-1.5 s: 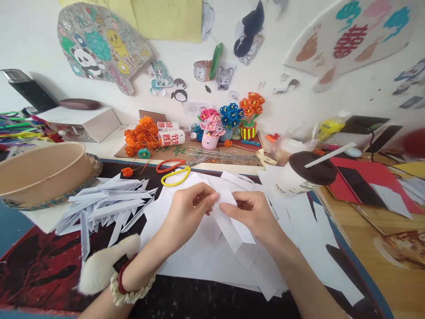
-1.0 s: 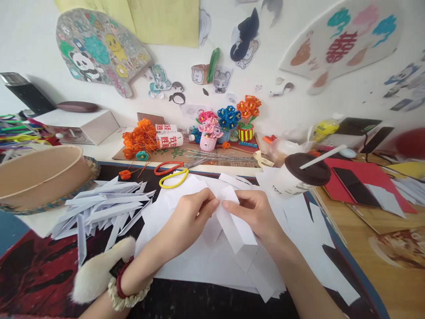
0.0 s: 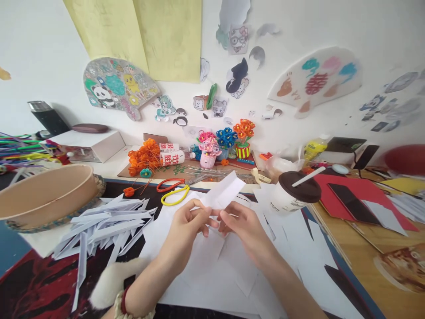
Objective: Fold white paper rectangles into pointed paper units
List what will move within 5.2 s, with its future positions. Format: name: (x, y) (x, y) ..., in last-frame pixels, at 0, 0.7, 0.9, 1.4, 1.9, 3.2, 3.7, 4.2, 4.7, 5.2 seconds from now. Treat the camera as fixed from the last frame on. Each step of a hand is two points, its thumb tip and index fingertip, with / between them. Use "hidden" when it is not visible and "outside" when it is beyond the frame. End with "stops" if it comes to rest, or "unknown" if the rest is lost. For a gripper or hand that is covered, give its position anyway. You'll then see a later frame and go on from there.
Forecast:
white folded paper rectangle: (222, 195) (228, 201) (229, 197) (223, 205) (225, 194) (227, 204) (225, 206) (227, 205) (229, 206) (225, 206)
left hand: (215, 207)/(208, 215) (223, 214)/(219, 218) (214, 209)/(216, 218) (210, 219)/(217, 228) (217, 214)/(213, 211) (226, 226)/(217, 235) (220, 220)/(217, 233) (224, 227)/(216, 238) (222, 231)/(218, 242) (216, 229)/(212, 238)
right hand: (222, 210)/(219, 206) (225, 206)/(230, 220) (225, 208)/(235, 223) (225, 214)/(234, 226) (224, 214)/(222, 214) (224, 224)/(222, 225) (223, 224)/(223, 224) (224, 223)/(225, 227) (224, 223)/(227, 228) (218, 226)/(220, 229)

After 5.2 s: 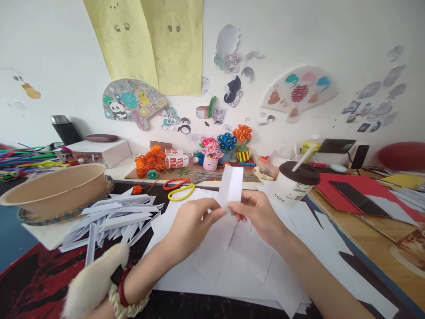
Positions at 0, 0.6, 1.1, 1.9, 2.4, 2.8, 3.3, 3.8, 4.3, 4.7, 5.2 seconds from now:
white folded paper rectangle: (230, 187) (229, 215) (224, 225) (226, 224) (222, 223) (222, 224) (230, 228) (233, 233) (228, 235) stops
left hand: (224, 208)/(220, 219) (221, 206)/(219, 216) (216, 206)/(221, 206) (218, 203)/(218, 206) (219, 203)/(224, 207) (219, 203)/(220, 210) (222, 205)/(222, 216) (226, 206)/(223, 216) (225, 207)/(222, 213) (223, 205)/(220, 211) (226, 207)/(224, 212)
right hand: (226, 204)/(228, 209) (224, 201)/(227, 210) (220, 205)/(234, 222) (223, 200)/(226, 215) (218, 213)/(212, 210) (218, 215)/(212, 211) (220, 208)/(227, 221) (221, 215)/(224, 226) (220, 225)/(221, 226) (218, 219)/(222, 226) (219, 223)/(226, 232)

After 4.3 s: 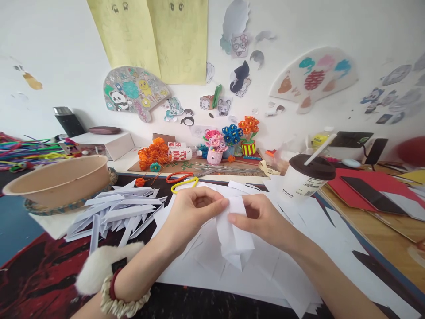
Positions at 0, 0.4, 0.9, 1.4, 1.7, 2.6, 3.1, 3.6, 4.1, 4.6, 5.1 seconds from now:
white folded paper rectangle: (234, 231) (233, 232) (236, 230) (237, 231) (236, 231) (233, 205) (236, 184) (239, 185) (239, 183) (233, 181) (233, 181)
left hand: (231, 202)/(227, 208) (229, 200)/(225, 206) (232, 201)/(230, 206) (227, 200)/(227, 209) (222, 200)/(219, 214) (227, 194)/(222, 202) (232, 197)/(223, 209) (235, 202)/(230, 210) (218, 205)/(234, 197) (226, 201)/(227, 203) (230, 198)/(217, 209)
right hand: (225, 221)/(226, 221) (224, 214)/(227, 221) (225, 218)/(232, 227) (225, 215)/(238, 227) (224, 219)/(241, 229) (229, 205)/(229, 205) (235, 190)/(231, 196) (231, 199)/(233, 208) (235, 194)/(242, 208) (234, 194)/(237, 206) (229, 203)/(227, 205)

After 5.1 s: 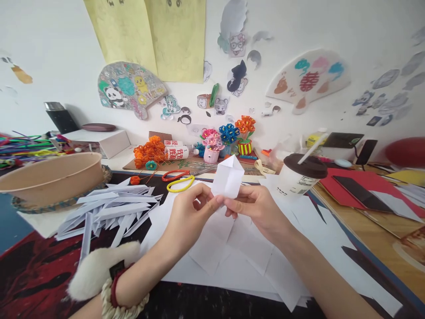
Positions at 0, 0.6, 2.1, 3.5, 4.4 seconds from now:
white folded paper rectangle: (228, 179) (223, 182) (229, 180) (225, 229) (227, 225)
left hand: (225, 196)/(212, 207) (227, 196)/(216, 207) (231, 203)/(226, 216) (214, 226)/(210, 230) (211, 218)/(219, 219)
right hand: (224, 201)/(221, 202) (226, 198)/(228, 205) (226, 195)/(230, 205) (231, 232)/(240, 235) (240, 218)/(236, 220)

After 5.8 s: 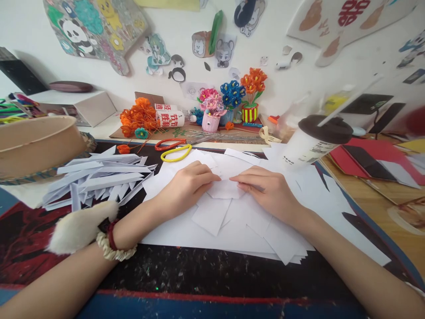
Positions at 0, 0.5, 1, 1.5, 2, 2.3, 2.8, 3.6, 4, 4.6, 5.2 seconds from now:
white folded paper rectangle: (226, 188) (225, 190) (224, 192) (226, 191) (226, 192) (225, 192) (224, 190) (222, 183) (218, 178) (224, 181) (227, 177)
left hand: (212, 182)/(222, 183) (211, 184)/(223, 188) (217, 191)/(219, 191) (216, 193)/(220, 190) (212, 193)/(219, 188) (211, 194)/(220, 189) (204, 189)/(220, 190) (209, 184)/(212, 183) (227, 192)/(222, 185) (229, 186)/(219, 194) (220, 177)/(216, 191)
right hand: (241, 183)/(229, 183) (247, 184)/(228, 191) (242, 188)/(229, 196) (245, 185)/(231, 195) (262, 192)/(232, 191) (262, 193)/(228, 188) (256, 190)/(228, 189) (235, 180)/(235, 164) (228, 189)/(224, 190) (227, 201)/(238, 204) (235, 197)/(245, 203)

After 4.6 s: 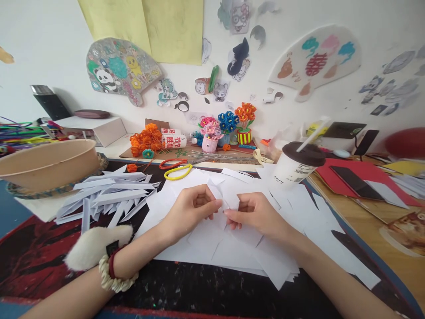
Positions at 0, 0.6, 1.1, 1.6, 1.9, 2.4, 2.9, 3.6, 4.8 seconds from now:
white folded paper rectangle: (221, 197) (224, 194) (223, 204) (224, 209) stops
left hand: (225, 201)/(216, 209) (217, 193)/(214, 206) (214, 203)/(210, 208) (209, 207)/(215, 205) (212, 206)/(217, 206) (212, 207)/(225, 208) (215, 211)/(222, 216) (217, 214)/(221, 214) (202, 207)/(219, 213)
right hand: (223, 215)/(234, 219) (230, 212)/(239, 218) (232, 211)/(237, 212) (235, 207)/(230, 204) (235, 207)/(230, 207) (237, 205)/(227, 211) (240, 209)/(229, 215) (235, 210)/(231, 220) (253, 210)/(230, 215)

